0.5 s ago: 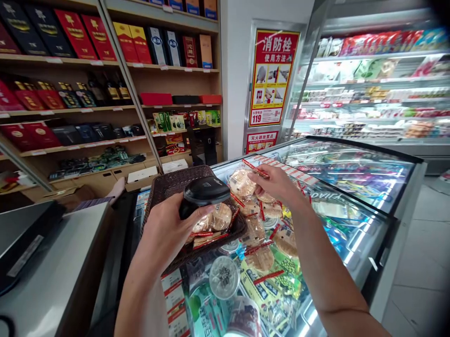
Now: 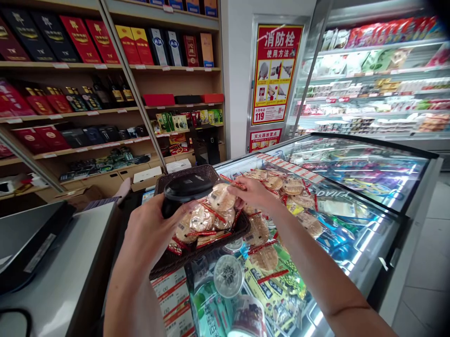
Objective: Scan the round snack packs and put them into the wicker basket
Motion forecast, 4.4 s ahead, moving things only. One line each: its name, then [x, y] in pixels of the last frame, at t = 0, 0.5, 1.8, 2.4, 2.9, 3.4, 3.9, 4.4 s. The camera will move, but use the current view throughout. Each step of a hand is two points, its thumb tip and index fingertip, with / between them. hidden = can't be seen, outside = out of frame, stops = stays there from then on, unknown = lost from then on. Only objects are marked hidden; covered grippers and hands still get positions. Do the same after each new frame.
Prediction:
black handheld barcode scanner: [187, 189] [185, 191] hidden [208, 202] [200, 197] [191, 193] [195, 193] [197, 193]
round snack pack with red trim: [221, 197] [226, 217] [226, 217] [226, 217] [226, 217] hidden hidden hidden
round snack pack with red trim: hidden [270, 193] [253, 185] [242, 192] [232, 196] [225, 213] stops
round snack pack with red trim: hidden hidden hidden hidden hidden [274, 180] [270, 179] [250, 167]
right hand: [227, 189]/[230, 191] [261, 176]/[264, 170] [261, 164]/[262, 163] [246, 171]/[249, 170] [238, 176]/[240, 175] [234, 183]/[235, 176] [273, 184]/[278, 177] [254, 170]/[256, 171]

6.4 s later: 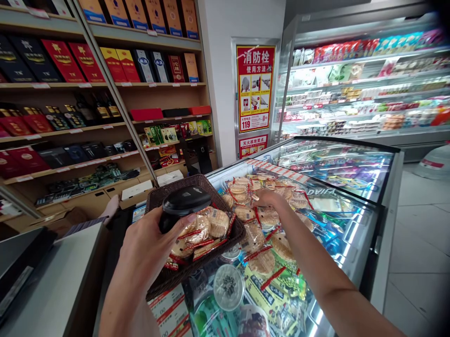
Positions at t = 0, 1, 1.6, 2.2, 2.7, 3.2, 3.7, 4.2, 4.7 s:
black handheld barcode scanner: [186, 201] [188, 203] [192, 203] [193, 207] [191, 205] [183, 202] [187, 204] [188, 203] [194, 201]
round snack pack with red trim: [262, 198] [222, 198] [221, 197] [216, 192] [216, 196] [214, 198] [217, 198] stops
round snack pack with red trim: hidden hidden hidden hidden hidden hidden [244, 210] [246, 200] [225, 181]
left hand: [189, 214]/[177, 228] [189, 217]/[174, 232] [193, 219]/[178, 232] [194, 220]/[180, 232] [192, 219]/[178, 232] [187, 213]/[177, 226] [189, 215]/[177, 231] [190, 215]/[178, 229] [199, 213]/[185, 223]
right hand: [256, 206]/[257, 199] [229, 214]/[224, 195] [226, 212]/[219, 193] [222, 199]/[218, 190] [222, 202]/[216, 191] [224, 203]/[216, 189] [246, 217]/[248, 207] [246, 204]/[249, 200] [225, 189]/[229, 184]

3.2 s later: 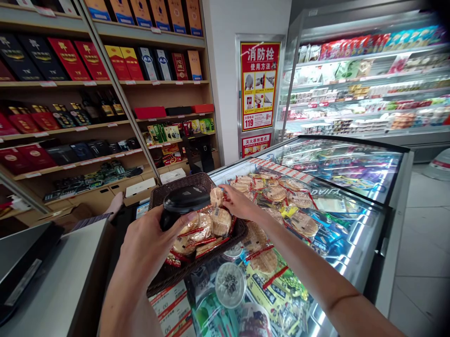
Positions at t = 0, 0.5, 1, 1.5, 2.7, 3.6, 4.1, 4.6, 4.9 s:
black handheld barcode scanner: [186, 199] [189, 202] [191, 201] [197, 199] [193, 198] stops
round snack pack with red trim: hidden [246, 209] [249, 199] [228, 180] [221, 221] stops
round snack pack with red trim: hidden hidden hidden hidden [241, 191] [221, 185] [210, 198] hidden hidden
left hand: [190, 211]/[180, 223] [192, 213]/[180, 228] [193, 212]/[181, 227] [202, 211]/[188, 220] [197, 210]/[184, 222] [196, 206]/[183, 216] stops
right hand: [227, 201]/[219, 187] [249, 216]/[251, 206] [248, 203]/[252, 199] [228, 187]/[232, 182] [242, 188]/[244, 190] [232, 178]/[242, 183] [220, 193]/[222, 195] unknown

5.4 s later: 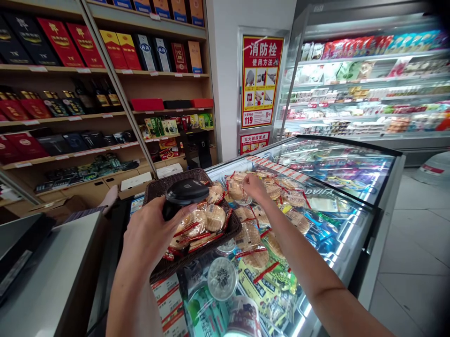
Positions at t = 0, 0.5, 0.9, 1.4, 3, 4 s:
black handheld barcode scanner: [186, 193] [207, 195] [196, 205] [206, 277] [164, 311] [274, 271]
round snack pack with red trim: [238, 189] [270, 194] [258, 215] hidden hidden hidden
round snack pack with red trim: hidden hidden [264, 250] [273, 254] [229, 241] hidden
round snack pack with red trim: hidden hidden hidden hidden [292, 254] [300, 248]
left hand: [192, 205]/[176, 214] [214, 211]/[194, 216] [202, 221]/[184, 232] [235, 325]/[207, 299] outside [293, 306]/[265, 308]
right hand: [245, 182]/[244, 183] [247, 169]/[245, 168] [236, 176]/[232, 177] [254, 224]/[256, 217] [216, 221]/[218, 206] [308, 240]/[303, 223]

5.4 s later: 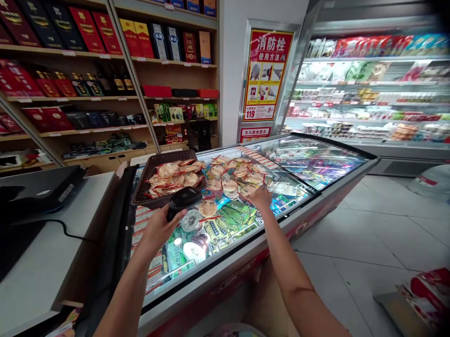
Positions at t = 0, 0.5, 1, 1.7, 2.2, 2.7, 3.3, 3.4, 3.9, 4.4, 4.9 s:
black handheld barcode scanner: [185, 198] [197, 200] [146, 215] [155, 211] [210, 196] [209, 200] [128, 209] [125, 209] [159, 186] [207, 181] [207, 180]
round snack pack with red trim: [248, 191] [225, 189] [178, 196] hidden hidden hidden hidden hidden hidden hidden hidden
round snack pack with red trim: [207, 208] [207, 208] [207, 207] [207, 206] [236, 194] [227, 190] [174, 169] hidden hidden hidden hidden
left hand: [187, 210]/[179, 218] [198, 210]/[190, 217] [148, 228]/[143, 238] [155, 224]/[150, 234] [212, 208]/[203, 214] [210, 210]/[203, 217] [129, 221]/[128, 232] [125, 222]/[125, 231] [161, 196]/[158, 204] [210, 188]/[203, 192] [209, 190]/[201, 193]
right hand: [245, 195]/[257, 187] [230, 191]/[233, 186] [183, 198]/[189, 192] [203, 211]/[215, 198] [233, 201]/[238, 198] [222, 198]/[228, 197] [171, 170]/[177, 164] unknown

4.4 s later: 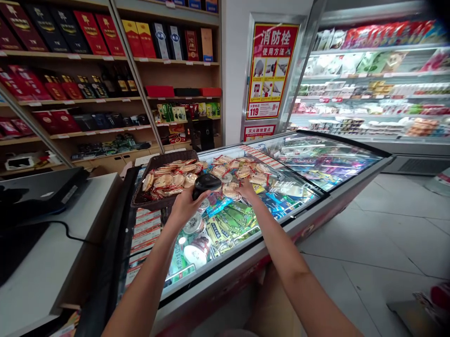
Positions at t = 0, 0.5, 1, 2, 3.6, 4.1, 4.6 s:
black handheld barcode scanner: [207, 183] [207, 182] [151, 193] [190, 190] [164, 196] [221, 186] [217, 188]
round snack pack with red trim: [231, 190] [227, 183] [182, 178] hidden hidden hidden hidden
round snack pack with red trim: hidden hidden hidden [224, 186] [185, 185] hidden hidden
left hand: [209, 191]/[203, 195] [208, 193]/[201, 195] [154, 203]/[151, 209] [193, 199]/[185, 203] [167, 206]/[164, 207] [222, 195]/[213, 199] [218, 197]/[211, 200]
right hand: [232, 188]/[238, 181] [232, 174]/[235, 170] [186, 173]/[191, 171] [220, 189]/[224, 186] unknown

